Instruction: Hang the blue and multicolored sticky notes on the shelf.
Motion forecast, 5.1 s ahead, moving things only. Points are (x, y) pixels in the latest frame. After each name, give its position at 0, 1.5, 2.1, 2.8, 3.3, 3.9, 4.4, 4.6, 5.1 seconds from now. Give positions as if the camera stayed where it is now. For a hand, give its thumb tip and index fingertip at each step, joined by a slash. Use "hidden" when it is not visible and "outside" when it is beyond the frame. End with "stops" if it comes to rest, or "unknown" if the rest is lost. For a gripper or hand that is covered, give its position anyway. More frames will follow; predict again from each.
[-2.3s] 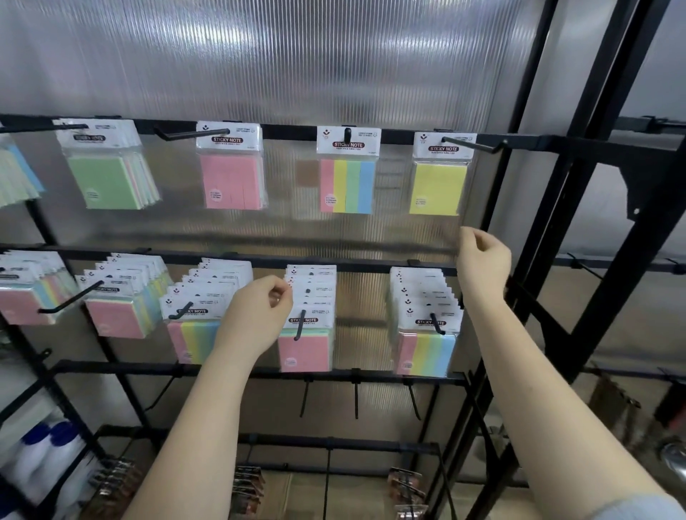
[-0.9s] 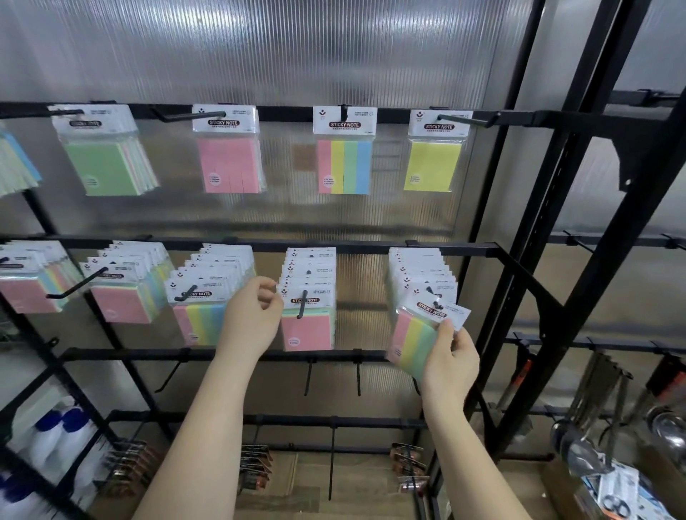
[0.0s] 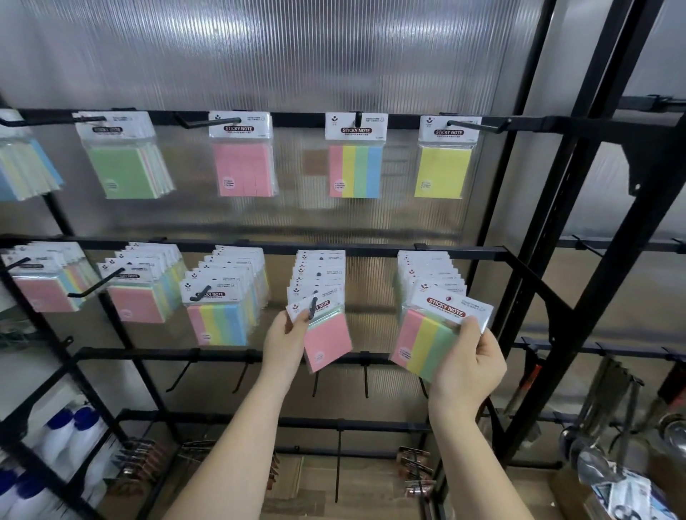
multicolored striped sticky note pack: (434, 335) (359, 166) (352, 169) (355, 158) stops
pink sticky note pack: (323, 330) (271, 301) (260, 286) (244, 280) (206, 242) (173, 170) (186, 171) (192, 173) (227, 163)
left hand: (308, 309)/(310, 309) (249, 265)/(250, 306) (232, 250)/(243, 280) (213, 245)/(235, 272) (184, 200)/(200, 222) (153, 119)/(154, 142) (167, 117)/(174, 137) (179, 122)/(175, 148) (221, 123)/(218, 133)
right hand: (474, 318)/(447, 330) (374, 120)/(366, 140) (366, 126)/(369, 154) (361, 123)/(390, 125) (364, 231)/(375, 217) (332, 300)/(337, 288) (328, 300)/(332, 285) (328, 299)/(334, 285) (330, 296)/(337, 281)

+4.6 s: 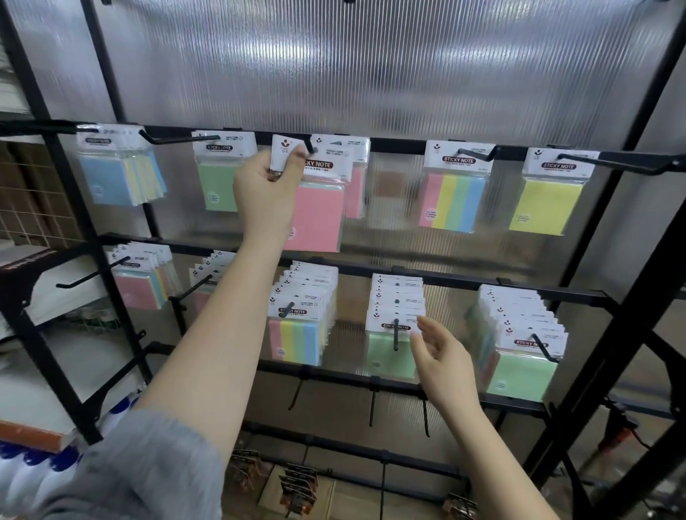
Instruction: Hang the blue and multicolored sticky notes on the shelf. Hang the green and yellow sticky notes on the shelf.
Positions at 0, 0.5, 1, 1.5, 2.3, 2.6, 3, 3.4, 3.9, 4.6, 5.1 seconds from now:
pink sticky note pack: (311, 196) (329, 186) (338, 182) stops
green sticky note pack: (392, 347) (392, 347) (392, 347) (392, 347) (383, 346) (395, 365) (406, 376) (416, 351) stops
multicolored striped sticky note pack: (294, 332) (294, 332) (294, 332) (294, 332) (294, 332) (294, 332) (294, 332) (297, 334) (301, 336) (299, 339) (284, 355)
left hand: (301, 147)/(297, 171) (326, 147)/(324, 156) (336, 141)/(314, 146) (310, 192)/(304, 194) (286, 284)/(289, 284) (288, 289)/(293, 290) (287, 287)/(293, 289) (270, 311)/(269, 296) (277, 318)/(283, 317) (275, 321)/(278, 326) (257, 315)/(270, 338)
right hand: (414, 331)/(417, 315) (414, 327)/(418, 311) (416, 318)/(421, 300) (416, 325)/(422, 311) (405, 334)/(397, 356) (419, 339)/(405, 359) (434, 341)/(431, 375) (447, 314)/(444, 351) (448, 317)/(439, 349) (449, 322)/(440, 354) (450, 320)/(448, 354)

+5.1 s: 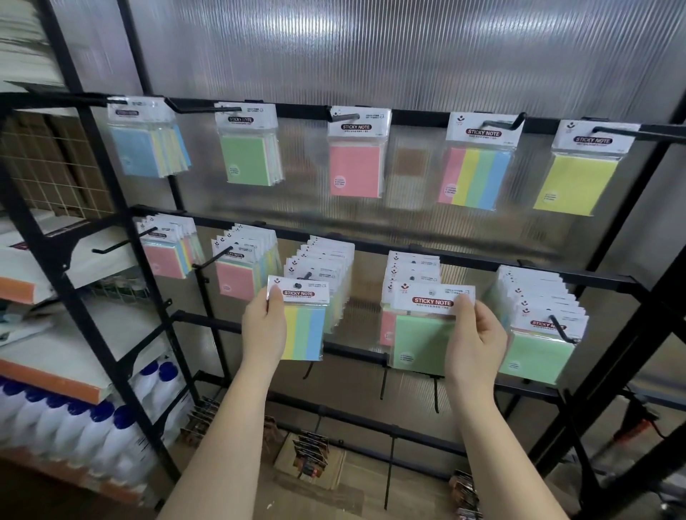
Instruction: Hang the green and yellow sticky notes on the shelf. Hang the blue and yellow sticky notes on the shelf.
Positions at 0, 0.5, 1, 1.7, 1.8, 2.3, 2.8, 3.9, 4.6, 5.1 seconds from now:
green sticky note pack: (429, 329) (461, 314) (552, 327) (571, 332) (571, 332) (570, 327) (594, 326) (323, 322) (247, 255) (171, 172)
multicolored striped sticky note pack: (298, 319) (319, 277) (450, 202) (505, 166) (499, 170) (482, 163) (479, 162) stops
left hand: (274, 284)/(286, 307) (296, 238)/(293, 270) (436, 153)/(423, 190) (485, 117)/(482, 151) (481, 123)/(472, 164) (489, 115)/(458, 146) (466, 142)/(443, 136) (221, 253)/(224, 255) (167, 264)/(174, 263) (164, 221)/(170, 224)
right hand: (464, 295)/(460, 328) (502, 273)/(505, 314) (605, 291)/(572, 326) (631, 296)/(588, 311) (630, 295)/(587, 309) (629, 290)/(586, 311) (653, 281)/(618, 317) (354, 277)/(351, 324) (263, 215)/(260, 257) (168, 127)/(179, 166)

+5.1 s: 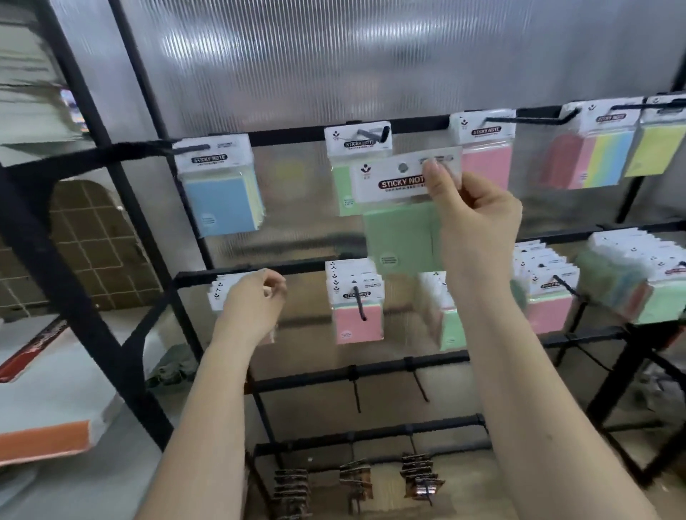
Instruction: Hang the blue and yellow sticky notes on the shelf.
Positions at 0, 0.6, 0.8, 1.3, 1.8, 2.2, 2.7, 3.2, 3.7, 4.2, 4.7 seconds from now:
green sticky note pack: (408, 212) (388, 180) (384, 186) (364, 171) stops
pink sticky note pack: (358, 314) (358, 314) (358, 314) (358, 314) (358, 314) (358, 314) (358, 314) (349, 323) (359, 343) (355, 343) (353, 334)
pink sticky note pack: (223, 298) (223, 298) (223, 298) (223, 298) (223, 298) (223, 298) (223, 298) (223, 298) (223, 298) (223, 298) (248, 323)
left hand: (281, 280)/(286, 281) (290, 276)/(296, 277) (290, 273)/(295, 270) (286, 261)/(290, 257) (276, 262)/(280, 258) (264, 272)/(267, 269) (245, 291)/(250, 288) (230, 302)/(234, 296) (225, 299)/(227, 292) (205, 310)/(206, 301) (230, 318)/(236, 316)
right hand: (426, 158)/(417, 204) (405, 124)/(419, 173) (397, 131)/(423, 175) (378, 133)/(381, 157) (376, 130)/(380, 134) (396, 185)/(397, 180) (388, 299)/(385, 292) (368, 309)/(357, 324) (383, 311)/(381, 338) (384, 312)/(379, 344) (380, 304)/(371, 331)

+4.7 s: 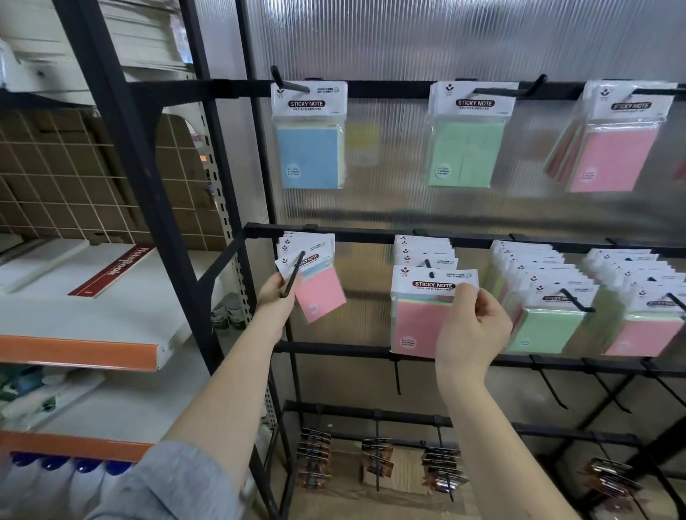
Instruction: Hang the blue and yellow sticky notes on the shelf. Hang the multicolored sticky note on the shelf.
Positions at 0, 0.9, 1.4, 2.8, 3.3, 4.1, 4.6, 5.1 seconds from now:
pink sticky note pack: (428, 314) (427, 289) (446, 283) outside outside (630, 140) (634, 139) hidden
pink sticky note pack: (313, 283) (275, 332) (284, 292) (553, 272) (555, 261) (550, 243) (588, 222) outside
left hand: (294, 275)/(300, 275) (264, 286)/(274, 306) (276, 250)/(281, 262) (504, 217)/(484, 255) (509, 209)/(510, 244) (514, 192)/(517, 227) (554, 173)/(543, 211) outside
right hand: (466, 287)/(452, 314) (460, 252)/(444, 275) (486, 240)/(489, 288) outside outside (647, 99)/(659, 112) outside outside

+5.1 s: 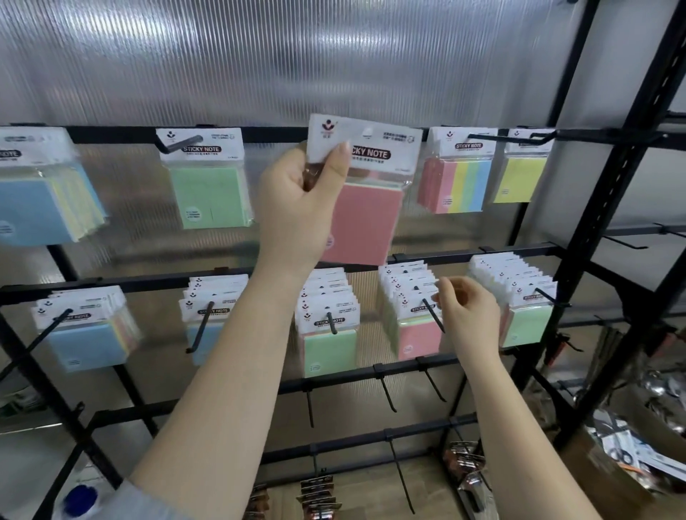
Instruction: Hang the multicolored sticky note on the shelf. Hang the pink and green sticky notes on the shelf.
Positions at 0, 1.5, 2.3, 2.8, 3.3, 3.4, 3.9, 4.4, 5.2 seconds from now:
pink sticky note pack: (357, 193) (355, 184) (350, 178) stops
pink sticky note pack: (419, 328) (419, 328) (419, 328) (419, 328) (413, 331) (413, 336) (420, 346) (442, 379) (443, 361)
left hand: (341, 140)/(345, 155) (350, 138)/(336, 147) (340, 148)/(311, 134) (341, 235)/(339, 239) (306, 287)/(308, 290) (303, 291)/(305, 296) (297, 313)/(299, 318) (313, 333)/(306, 332) (320, 325)/(334, 329)
right hand: (443, 279)/(433, 290) (439, 285)/(428, 296) (451, 291)/(440, 294) (455, 308)/(441, 299) (434, 326)/(439, 323) (433, 327)/(441, 326) (443, 333)/(432, 343) (482, 353)/(473, 383) (483, 331)/(468, 361)

